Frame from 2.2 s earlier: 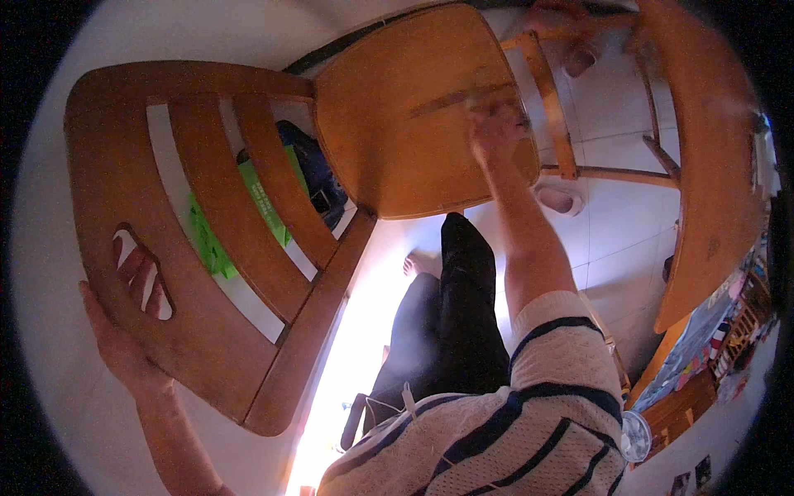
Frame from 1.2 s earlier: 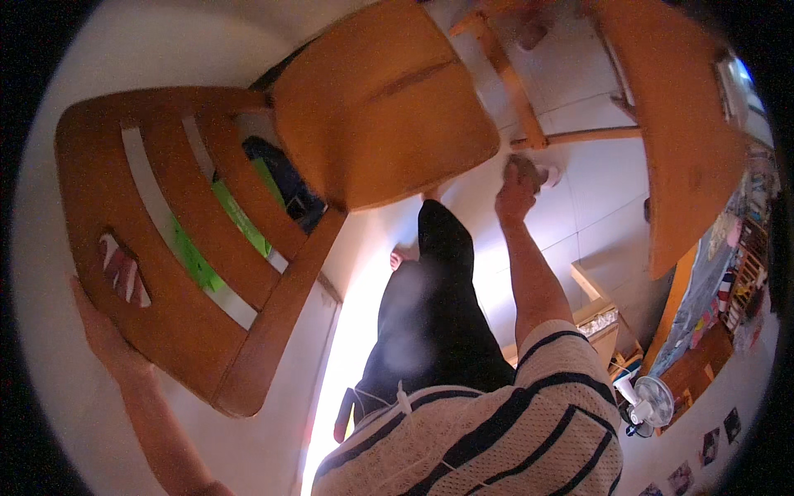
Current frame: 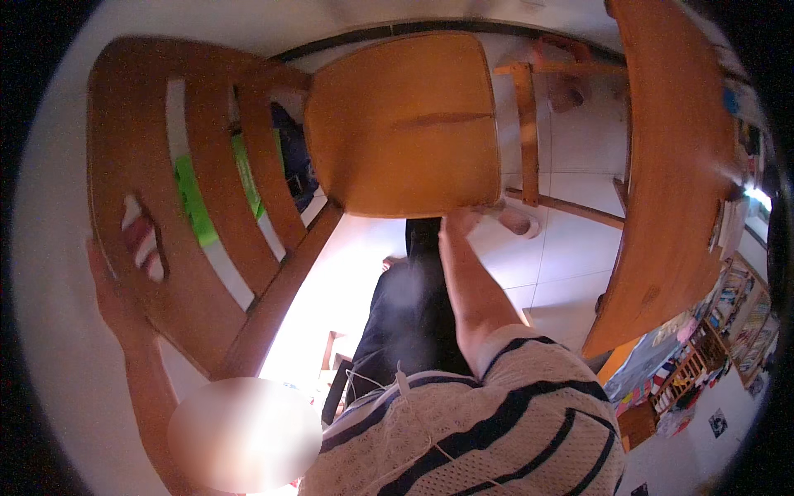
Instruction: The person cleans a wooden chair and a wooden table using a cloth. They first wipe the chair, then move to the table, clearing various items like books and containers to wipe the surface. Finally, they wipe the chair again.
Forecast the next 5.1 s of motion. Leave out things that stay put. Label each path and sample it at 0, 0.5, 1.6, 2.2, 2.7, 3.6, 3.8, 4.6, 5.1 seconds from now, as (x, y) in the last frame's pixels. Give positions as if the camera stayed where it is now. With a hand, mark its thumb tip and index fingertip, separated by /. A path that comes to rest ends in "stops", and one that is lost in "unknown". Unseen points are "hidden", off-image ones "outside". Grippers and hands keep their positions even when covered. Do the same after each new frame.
wooden chair: (310, 155) (313, 170) (313, 185) (313, 185) (313, 185) (294, 139) (330, 128) (366, 156) (397, 180)
beige cleaning cloth: (478, 211) (356, 216) (359, 364) (296, 358) (273, 248) (211, 278) (191, 194) (359, 256) (319, 268)
left hand: (92, 251)/(114, 219) (73, 265)/(89, 220) (338, 380)/(340, 359) (277, 367)/(281, 345) (290, 276)/(311, 258) (227, 324)/(225, 281) (204, 233)/(235, 194) (376, 275)/(405, 257) (326, 286)/(358, 243)
right hand: (464, 197)/(475, 201) (362, 207)/(356, 203) (385, 358)/(378, 337) (335, 371)/(331, 352) (160, 303)/(145, 271) (147, 316)/(147, 213) (199, 274)/(233, 189) (324, 335)/(291, 272) (368, 381)/(354, 314)

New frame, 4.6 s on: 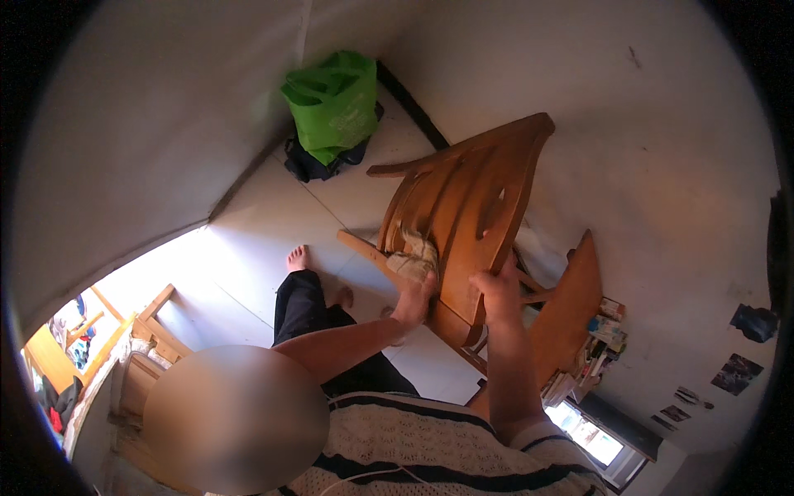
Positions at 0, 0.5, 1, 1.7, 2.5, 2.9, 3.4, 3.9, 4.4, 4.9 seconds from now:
wooden chair: (444, 217) (446, 243) (450, 248) stops
beige cleaning cloth: (414, 258) (435, 243) (497, 208) (473, 199) (394, 166) (409, 173) (501, 160) (423, 181) (425, 211) (427, 227)
left hand: (432, 275)/(438, 281) (464, 256)/(469, 253) (497, 269)/(499, 244) (483, 233)/(489, 219) (399, 167)/(407, 173) (430, 178)/(417, 177) (506, 211)/(515, 187) (430, 209)/(435, 206) (436, 240)/(433, 225) (444, 248)/(446, 256)
right hand: (477, 276)/(489, 237) (477, 317)/(496, 278) (484, 317)/(494, 280) (524, 268)/(536, 237) (510, 252)/(531, 232) (510, 266)/(536, 248) (509, 264)/(531, 241) (511, 258)/(535, 232) stops

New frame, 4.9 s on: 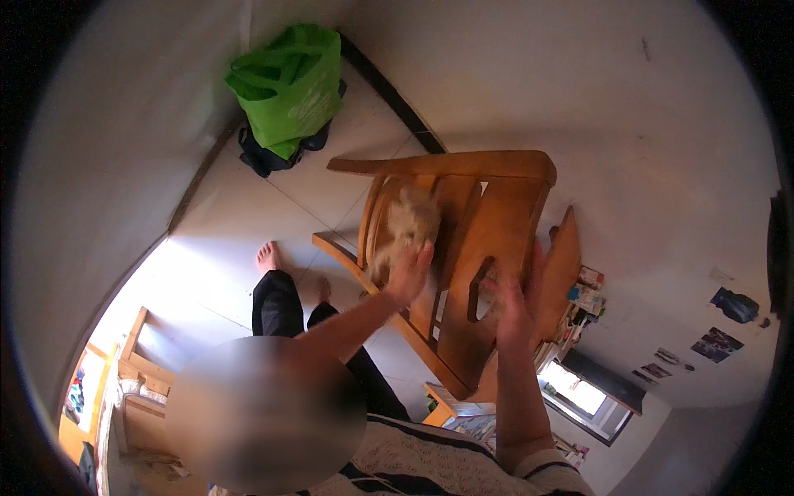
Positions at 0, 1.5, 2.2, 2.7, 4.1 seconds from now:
beige cleaning cloth: (408, 226) (394, 245) (391, 252) (359, 285) (366, 271)
left hand: (430, 250)/(432, 254) (406, 248)/(402, 237) (396, 292)/(397, 266) (351, 290)/(362, 294) (374, 280)/(370, 276)
right hand: (516, 275)/(535, 241) (515, 269)/(530, 232) (513, 278)/(526, 240) (514, 269)/(532, 230) (508, 290)/(528, 240)

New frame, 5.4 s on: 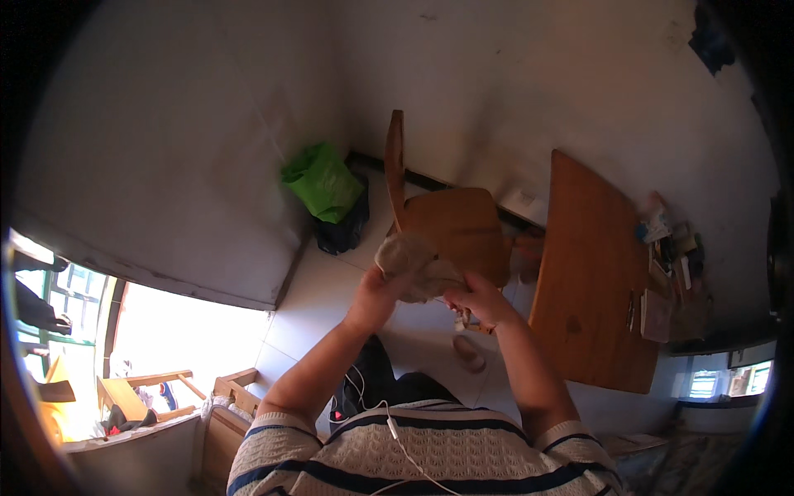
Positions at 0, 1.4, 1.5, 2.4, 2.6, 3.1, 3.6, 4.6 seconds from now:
wooden chair: (432, 223) (432, 223) (432, 223) (432, 223) (432, 223) (425, 222) (432, 201) (421, 183)
beige cleaning cloth: (417, 268) (407, 253) (395, 220) (395, 250) (437, 293) (429, 315) (420, 277) (449, 317)
left hand: (410, 274)/(416, 255) (436, 274)/(433, 246) (436, 276)/(415, 241) (433, 274)/(416, 239) (419, 268)/(403, 235) (405, 190)/(398, 163) (413, 150)/(414, 133) (382, 106)/(378, 97)
right hand: (446, 294)/(438, 285) (426, 248)/(402, 244) (413, 209)/(390, 205) (407, 246)/(387, 238) (442, 293)/(432, 280) (447, 295)/(432, 298) (435, 259)/(419, 263) (446, 314)/(445, 308)

